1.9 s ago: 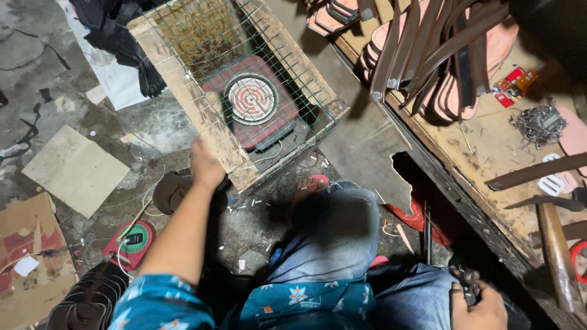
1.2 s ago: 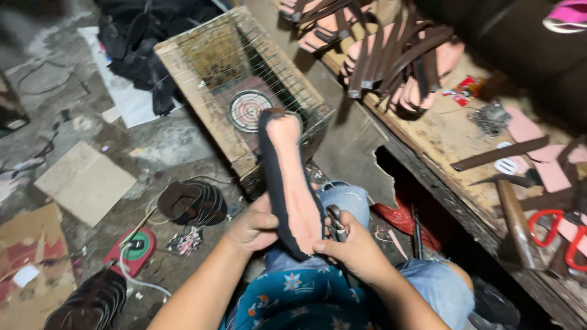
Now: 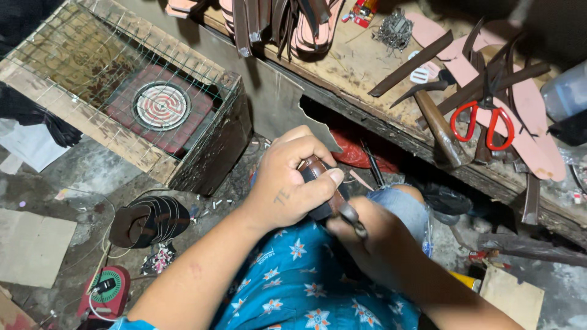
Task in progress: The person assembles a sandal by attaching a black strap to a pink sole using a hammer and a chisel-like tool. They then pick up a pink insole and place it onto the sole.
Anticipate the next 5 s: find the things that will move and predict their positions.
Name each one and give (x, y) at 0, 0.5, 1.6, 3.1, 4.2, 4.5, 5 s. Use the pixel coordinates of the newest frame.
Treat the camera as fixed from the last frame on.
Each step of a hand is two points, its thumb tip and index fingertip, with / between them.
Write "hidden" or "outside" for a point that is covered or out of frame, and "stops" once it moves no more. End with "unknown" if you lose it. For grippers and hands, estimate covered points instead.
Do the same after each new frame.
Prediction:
black shoe on a wooden last with pink insole: (321, 188) (336, 151) (308, 183) (293, 185) (284, 189) (282, 192) (274, 194)
metal pincers: (352, 220) (355, 179) (340, 218) (319, 208) (307, 207) (304, 217) (296, 216)
left hand: (336, 176)/(327, 167) (344, 116)/(324, 122) (318, 159)/(311, 158) (292, 207)/(303, 170) (293, 207)/(297, 174) (290, 213)/(294, 184) (277, 216)/(282, 188)
right hand: (324, 223)/(337, 214) (369, 183)/(366, 164) (328, 230)/(324, 210) (320, 234)/(322, 198) (320, 218)/(320, 204) (313, 221)/(317, 213) (293, 232)/(302, 216)

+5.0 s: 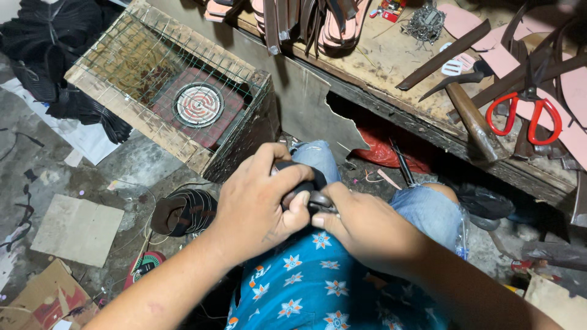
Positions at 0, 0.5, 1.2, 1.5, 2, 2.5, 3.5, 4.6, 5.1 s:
black shoe on a wooden last with pink insole: (301, 182) (300, 184) (287, 184) (283, 183) (279, 180) (346, 187) (374, 191) (374, 190) (378, 196)
metal pincers: (322, 202) (307, 205) (290, 207) (284, 206) (274, 200) (360, 235) (422, 285) hidden hidden
cobbler's hammer with wooden handle: (468, 115) (468, 115) (468, 115) (468, 115) (468, 115) (468, 115) (483, 122) (463, 222) (471, 102)
left hand: (304, 202)/(308, 176) (296, 199)/(297, 173) (277, 202)/(275, 174) (269, 200)/(268, 173) (261, 189)/(260, 165) (303, 172)/(308, 165) (343, 189)/(341, 164) (339, 205)/(340, 165) (346, 213)/(349, 171)
right hand: (318, 221)/(327, 206) (311, 215)/(324, 206) (288, 225)/(304, 214) (280, 226)/(282, 221) (266, 220)/(275, 223) (362, 260)/(367, 235) (466, 158)/(483, 147) (387, 223)/(393, 217) (470, 132)/(493, 107)

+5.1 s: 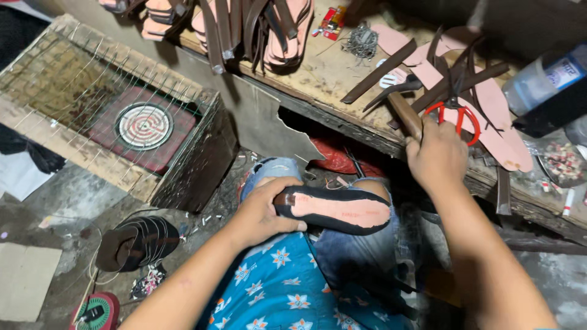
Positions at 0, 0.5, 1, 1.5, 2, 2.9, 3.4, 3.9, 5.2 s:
black shoe on a wooden last with pink insole: (332, 209) (287, 212) (348, 234) (365, 237) (364, 238) (352, 239) (364, 240) (353, 255) (365, 226)
metal pincers: hidden hidden hidden (397, 232) (397, 230) (393, 223) (371, 250) (366, 263) (385, 306)
cobbler's hammer with wooden handle: (406, 114) (419, 130) stops
left hand: (303, 228)/(303, 186) (277, 185)/(280, 151) (374, 219)/(378, 184) (383, 239)/(397, 200) (390, 230)/(400, 206) (392, 220)/(398, 207) (368, 247)/(380, 221) (357, 261)/(370, 235) (374, 250)/(382, 199)
right hand: (408, 140)/(424, 118) (361, 268)/(366, 240) (404, 269)/(407, 240) (404, 243)/(404, 232) (405, 239)/(407, 237) (400, 235)/(400, 236) (380, 258)/(381, 252) (370, 273)/(375, 262) (420, 193)/(443, 173)

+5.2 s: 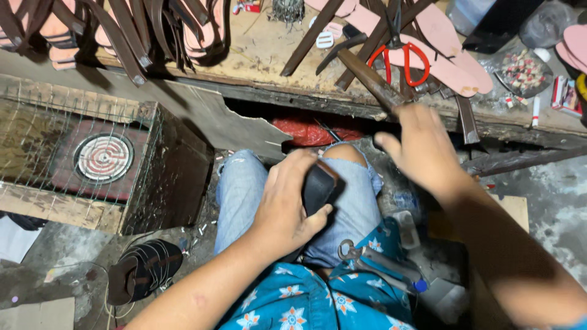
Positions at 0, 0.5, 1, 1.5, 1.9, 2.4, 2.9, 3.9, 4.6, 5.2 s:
black shoe on a wooden last with pink insole: (316, 191) (344, 180) (317, 121) (290, 182) (288, 180) (284, 180) (284, 178) (271, 179) (240, 187) (232, 213)
cobbler's hammer with wooden handle: (365, 77) (378, 74) (462, 183) (457, 186) (449, 197) (381, 206) (382, 193) (369, 199) (376, 162) (290, 172)
left hand: (333, 211)/(324, 158) (344, 200)/(352, 165) (343, 143)/(309, 101) (324, 205)/(322, 162) (324, 202)/(320, 161) (327, 198)/(314, 158) (321, 198)/(316, 154) (289, 198)/(269, 154) (245, 217)/(230, 142) (199, 157)/(234, 159)
right hand: (379, 141)/(396, 113) (386, 112)/(398, 95) (433, 196)/(430, 204) (431, 210)/(430, 207) (415, 210)/(418, 203) (371, 219)/(392, 214) (380, 218)/(396, 207) (367, 211)/(364, 176) (375, 197)/(371, 159) (307, 199)/(302, 158)

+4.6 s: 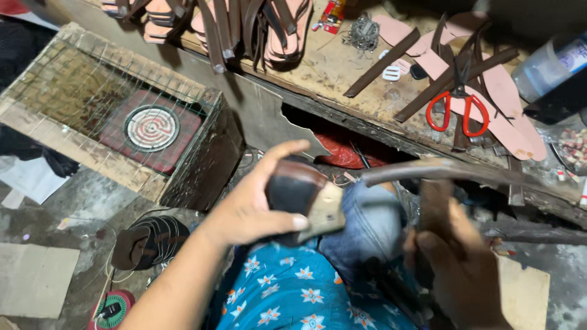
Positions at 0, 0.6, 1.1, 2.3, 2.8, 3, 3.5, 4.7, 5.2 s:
black shoe on a wooden last with pink insole: (303, 197) (280, 218) (310, 173) (340, 197) (338, 202) (336, 197) (335, 184) (347, 197) (341, 179)
cobbler's hammer with wooden handle: (434, 206) (348, 194) (383, 178) (421, 226) (387, 189) (401, 209) (392, 228) (417, 206) (443, 231)
left hand: (302, 227)/(302, 152) (266, 158)/(293, 167) (252, 141)/(275, 139) (317, 199)/(310, 184) (318, 214)/(308, 192) (316, 199)/(304, 185) (319, 178)/(310, 169) (323, 207)/(311, 186) (326, 177)/(326, 153)
right hand: (419, 239)/(421, 200) (352, 223)/(353, 182) (364, 204)/(372, 187) (414, 239)/(417, 221) (391, 206)/(389, 180) (404, 231)/(409, 205) (388, 236)/(385, 212) (416, 228)/(426, 204) (438, 243)/(452, 219)

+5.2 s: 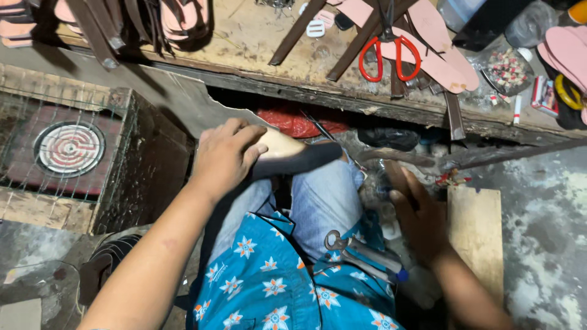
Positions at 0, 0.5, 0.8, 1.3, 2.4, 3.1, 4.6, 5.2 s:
black shoe on a wooden last with pink insole: (286, 154) (286, 145) (302, 174) (286, 198) (245, 157) (196, 178) (211, 188) (208, 183)
cobbler's hammer with wooden handle: (398, 181) (363, 162) (392, 173) (361, 201) (394, 155) (358, 64) (351, 68) (351, 68)
left hand: (270, 155)/(264, 130) (285, 173)/(277, 124) (287, 208)/(277, 168) (282, 235)/(293, 192) (231, 200)/(229, 142) (184, 203)/(179, 161) (204, 167)/(216, 164) (198, 194)/(211, 177)
right hand: (395, 193)/(405, 167) (358, 175)/(364, 157) (391, 190)/(395, 166) (358, 218)/(365, 186) (394, 183)/(406, 146) (357, 123)/(365, 114) (239, 208)/(229, 196) (235, 208)/(221, 206)

